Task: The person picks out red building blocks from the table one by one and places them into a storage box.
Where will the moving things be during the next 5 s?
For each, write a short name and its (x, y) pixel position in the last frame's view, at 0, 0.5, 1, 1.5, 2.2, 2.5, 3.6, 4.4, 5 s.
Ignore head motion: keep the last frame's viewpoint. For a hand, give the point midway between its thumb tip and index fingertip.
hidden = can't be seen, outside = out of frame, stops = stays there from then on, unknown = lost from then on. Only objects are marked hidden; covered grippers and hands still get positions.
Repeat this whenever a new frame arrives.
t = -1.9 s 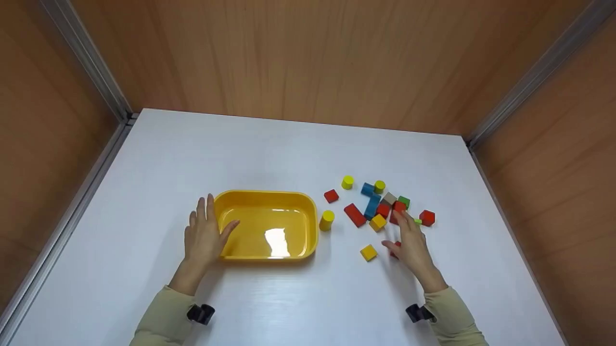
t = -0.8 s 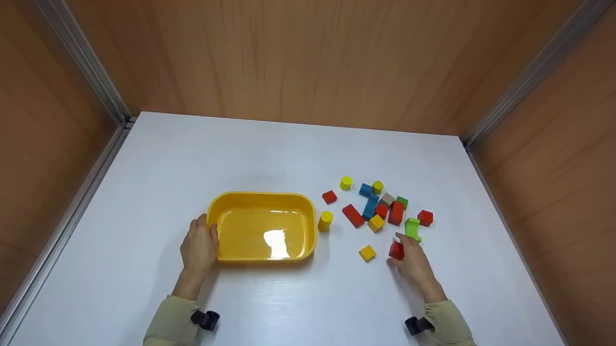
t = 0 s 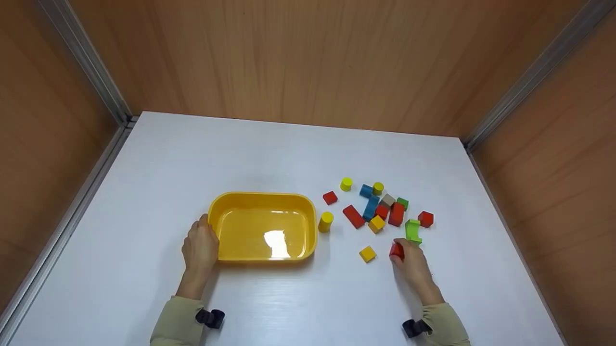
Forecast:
red wooden cube: (397, 252) (395, 250) (382, 246) (356, 241) (323, 234) (310, 232) (288, 242) stops
right hand: (389, 249) (387, 248) (372, 244) (346, 240) (313, 234) (300, 231) (280, 247) (279, 248) (278, 243)

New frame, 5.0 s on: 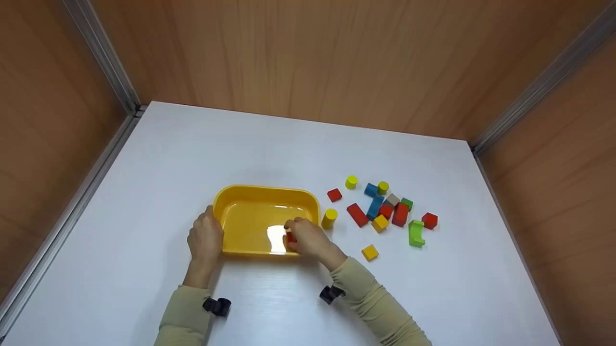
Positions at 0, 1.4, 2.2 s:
right hand: (282, 237) (327, 208) (344, 204)

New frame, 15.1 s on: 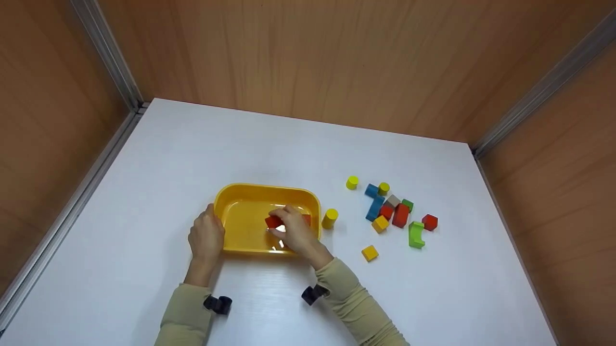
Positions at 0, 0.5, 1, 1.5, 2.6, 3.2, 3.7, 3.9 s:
right hand: (264, 223) (260, 232) (263, 237) (263, 236) (287, 219) (316, 215) (342, 215) (351, 214)

